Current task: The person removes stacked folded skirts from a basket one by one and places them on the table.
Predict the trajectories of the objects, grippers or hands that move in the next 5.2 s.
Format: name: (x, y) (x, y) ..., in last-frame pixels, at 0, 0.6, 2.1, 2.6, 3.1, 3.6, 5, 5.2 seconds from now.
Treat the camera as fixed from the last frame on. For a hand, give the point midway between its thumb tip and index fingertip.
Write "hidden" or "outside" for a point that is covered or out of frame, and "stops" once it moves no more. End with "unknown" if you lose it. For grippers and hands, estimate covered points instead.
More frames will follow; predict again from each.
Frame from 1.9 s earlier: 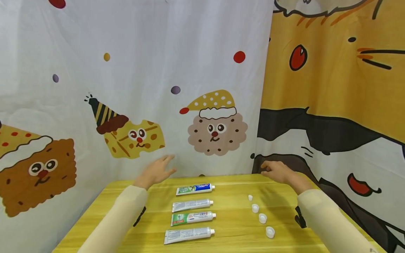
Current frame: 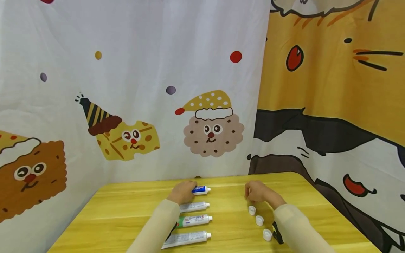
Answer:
blue and green toothpaste tube: (195, 190) (193, 181) (204, 190) stops
small white cap: hidden hidden (235, 184) (231, 183) (228, 185) stops
left hand: (195, 193) (195, 182) (208, 190) (207, 190) (208, 191) stops
right hand: (250, 200) (246, 192) (235, 184) (232, 182) (231, 186) stops

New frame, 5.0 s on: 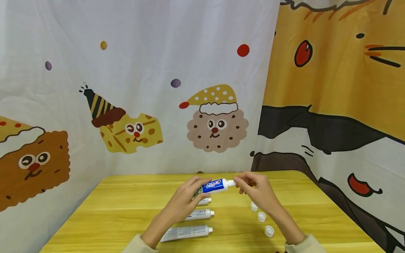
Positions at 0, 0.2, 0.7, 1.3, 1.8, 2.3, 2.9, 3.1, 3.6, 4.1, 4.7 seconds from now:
right hand: (235, 183) (235, 183) (234, 187) (234, 187) (234, 188) (233, 188) (234, 190) stops

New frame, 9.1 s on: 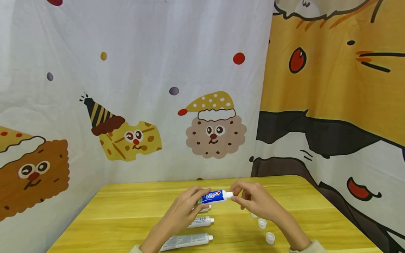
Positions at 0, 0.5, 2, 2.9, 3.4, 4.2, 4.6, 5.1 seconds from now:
blue and green toothpaste tube: (206, 197) (206, 197) (206, 196) (198, 189) (195, 187) (196, 193) stops
small white cap: (230, 195) (229, 195) (229, 194) (217, 183) (211, 182) (210, 191) stops
left hand: (212, 200) (212, 199) (211, 197) (202, 190) (198, 188) (198, 194) (198, 196) (200, 190)
right hand: (231, 198) (230, 199) (230, 197) (236, 198) (237, 198) stops

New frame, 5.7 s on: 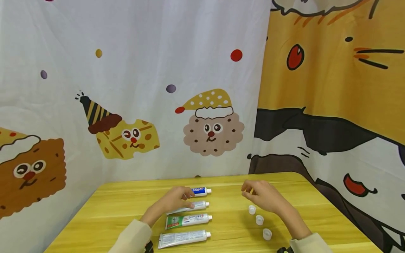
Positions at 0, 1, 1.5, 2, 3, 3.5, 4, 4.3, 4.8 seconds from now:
white toothpaste tube: (190, 207) (191, 205) (193, 205) (193, 202) (201, 189) (205, 190) (202, 191) stops
wide white cap: (252, 209) (252, 209) (252, 209) (252, 203) (245, 188) (241, 183) (237, 182) stops
left hand: (196, 203) (196, 208) (196, 209) (197, 205) (204, 192) (209, 194) stops
right hand: (243, 194) (245, 209) (250, 212) (249, 206) (243, 190) (239, 185) (234, 182) stops

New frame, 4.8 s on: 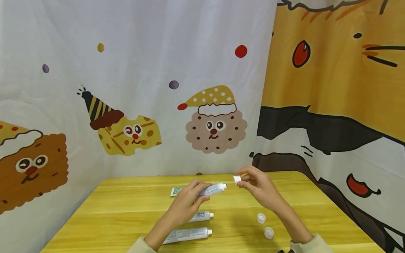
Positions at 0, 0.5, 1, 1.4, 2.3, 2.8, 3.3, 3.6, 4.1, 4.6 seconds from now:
wide white cap: (237, 180) (234, 183) (230, 187) (229, 188) stops
right hand: (237, 180) (235, 185) (231, 190) (230, 191) (229, 189) (231, 190) (231, 192) (230, 193) (229, 192) (230, 196)

